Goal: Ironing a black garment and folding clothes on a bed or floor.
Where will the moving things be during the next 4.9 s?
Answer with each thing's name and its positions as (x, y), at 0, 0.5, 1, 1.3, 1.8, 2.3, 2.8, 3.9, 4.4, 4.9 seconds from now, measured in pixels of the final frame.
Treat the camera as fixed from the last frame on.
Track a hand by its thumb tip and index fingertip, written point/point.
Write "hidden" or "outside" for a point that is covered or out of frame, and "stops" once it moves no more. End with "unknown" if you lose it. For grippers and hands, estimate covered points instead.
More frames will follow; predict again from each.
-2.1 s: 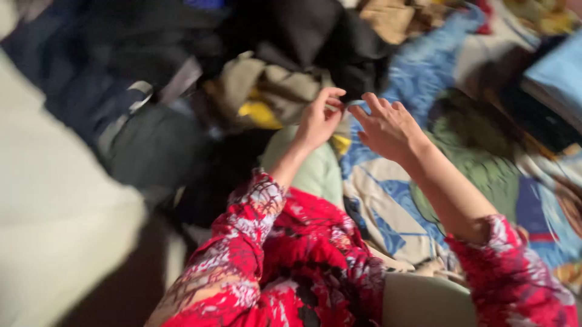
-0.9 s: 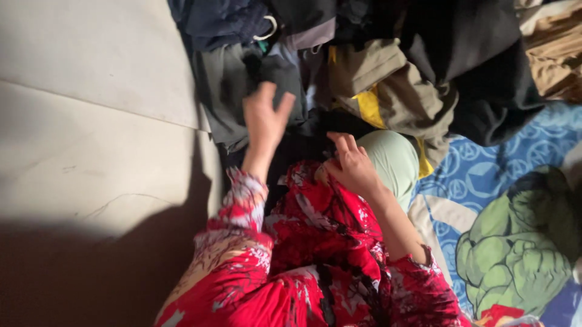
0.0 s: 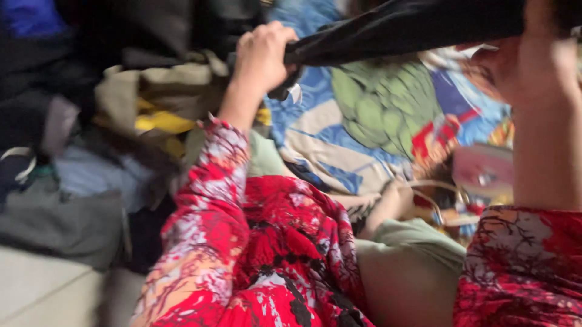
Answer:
black T-shirt with cartoon print: (409, 27) (398, 97) (381, 117) (374, 120) (363, 124) (352, 117) (354, 120) (369, 116) (367, 127) (363, 129)
left hand: (291, 63)/(292, 42) (321, 118)/(334, 93) (322, 111)/(328, 97) (321, 135)/(327, 111) (299, 148)/(288, 129) (271, 105)/(258, 108) (268, 108)/(253, 105) (299, 137)/(301, 125) (293, 107)/(296, 102) (281, 142)/(275, 131)
right hand: outside/(494, 15) (455, 135)/(425, 162) (436, 158)/(438, 148) (429, 174)/(431, 161) (428, 190)/(422, 186) (369, 171)/(373, 160) (303, 134)/(294, 133) (329, 98)/(330, 92) (330, 112)/(325, 113) (314, 153)/(325, 148)

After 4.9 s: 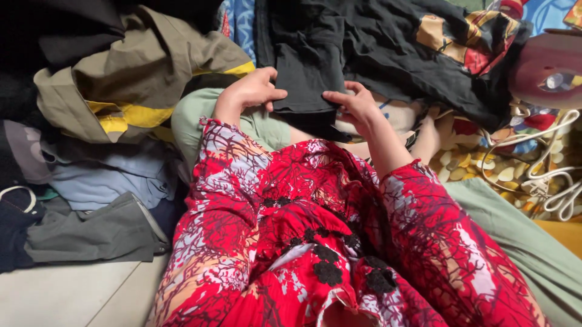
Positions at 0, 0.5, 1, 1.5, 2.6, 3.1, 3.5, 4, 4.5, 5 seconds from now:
black T-shirt with cartoon print: (382, 50) (381, 49) (391, 15) (377, 51) (376, 53) (383, 51) (404, 38) (413, 21) (413, 21) (411, 31)
pink clothes iron: (547, 71) (547, 71) (547, 71) (547, 71) (547, 71) (547, 71) (547, 71) outside outside outside
left hand: (285, 92)/(277, 80) (281, 90)/(271, 93) outside (285, 75)/(269, 82) (279, 105)/(262, 96) (305, 106)/(316, 93) (364, 90)/(374, 82) (576, 122)/(578, 74) (578, 125)/outside (474, 82)/(490, 75)
right hand: (326, 95)/(339, 85) (319, 105)/(322, 108) (406, 9)/(402, 7) (338, 85)/(338, 96) (334, 102)/(341, 112) (438, 126)/(447, 100) (496, 138)/(504, 134) outside outside (480, 107)/(483, 98)

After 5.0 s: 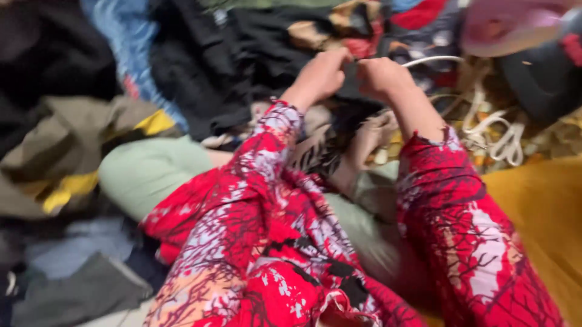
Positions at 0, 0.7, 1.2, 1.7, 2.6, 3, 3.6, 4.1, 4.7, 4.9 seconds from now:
black T-shirt with cartoon print: (259, 50) (261, 57) (266, 7) (286, 17) (293, 59) (297, 51) (295, 44) (294, 44) (312, 25) outside
left hand: (338, 71)/(347, 59) (226, 136)/(217, 114) (85, 20)/(86, 18) outside (155, 41)/(155, 50) (165, 0)/(147, 14) (143, 48)/(150, 59) (181, 84)/(181, 87) (90, 3)/outside outside
right hand: (363, 85)/(363, 75) (364, 80)/(365, 77) outside outside (413, 24)/(422, 19) outside (413, 25)/(438, 11) (395, 71)/(399, 74) outside outside

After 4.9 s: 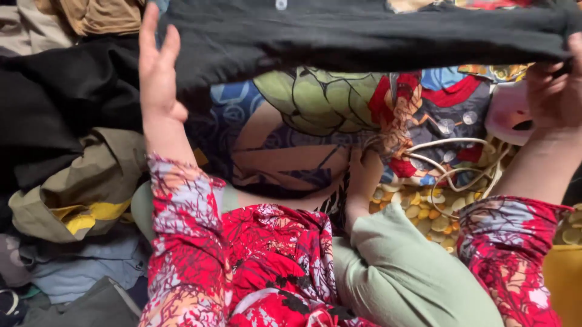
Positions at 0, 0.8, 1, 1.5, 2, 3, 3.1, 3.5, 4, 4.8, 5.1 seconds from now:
black T-shirt with cartoon print: (359, 35) (335, 92) (338, 97) (332, 100) (333, 103) (327, 115) (329, 113) (333, 107) (334, 102) (324, 115) (319, 118)
left hand: (175, 34)/(158, 9) (245, 160)/(231, 164) (248, 146)/(233, 138) (284, 160)/(281, 157) (242, 129)/(229, 123) (252, 94)/(246, 81) (275, 94)/(269, 79) (275, 94)/(266, 84) (276, 90)/(269, 78) (269, 187)/(265, 162) (258, 172)/(258, 165)
right hand: (571, 49)/(560, 55) (453, 115)/(470, 116) (453, 123)/(471, 122) (451, 116)/(458, 115) (443, 123)/(456, 114) (433, 95)/(440, 102) (440, 94)/(445, 101) (452, 90)/(455, 96) (463, 96)/(467, 94) (416, 150)/(425, 125) (429, 132)/(432, 125)

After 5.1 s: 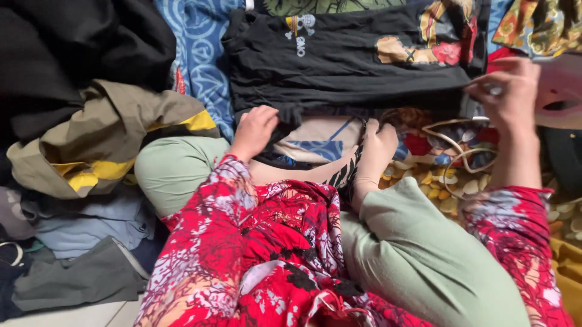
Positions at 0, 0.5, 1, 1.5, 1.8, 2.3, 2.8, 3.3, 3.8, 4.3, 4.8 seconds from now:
black T-shirt with cartoon print: (350, 64) (386, 55) (372, 64) (358, 72) (362, 68) (343, 66) (332, 56) (321, 43) (331, 54) (340, 54) (349, 41)
left hand: (275, 120)/(276, 112) (225, 50)/(210, 14) outside (211, 148)/(230, 135) (222, 56)/(223, 15) (232, 55)/(212, 44) (226, 28)/outside outside outside outside outside
right hand: (470, 92)/(476, 84) (548, 16)/outside (375, 86)/(378, 98) (537, 132)/(542, 120) (505, 52)/(540, 13) (451, 85)/(461, 88) (316, 4)/outside (283, 1)/outside outside (460, 10)/outside (493, 40)/(485, 29)

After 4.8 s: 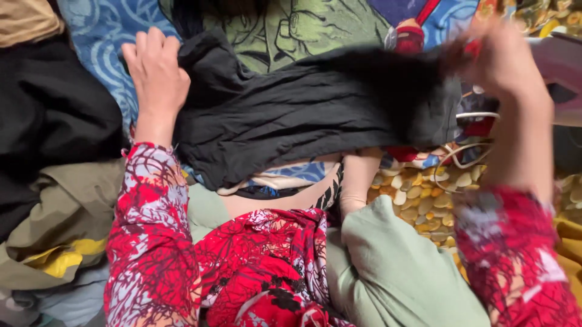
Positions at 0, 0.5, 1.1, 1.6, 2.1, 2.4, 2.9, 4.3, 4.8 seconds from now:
black T-shirt with cartoon print: (309, 109) (306, 111) (310, 113) (302, 107) outside (314, 25) outside (329, 71) (321, 64)
left hand: (169, 63)/(174, 56) (169, 67)/(174, 59) (169, 67)/(175, 59) (165, 64)/(170, 57) outside outside (41, 120)/(40, 88) (165, 12)/(162, 29) (255, 76)/(225, 38)
right hand: (462, 74)/(451, 65) (426, 71)/(432, 57) (421, 124)/(424, 119) (425, 74)/(425, 64) (561, 7)/outside outside outside outside (413, 17)/outside

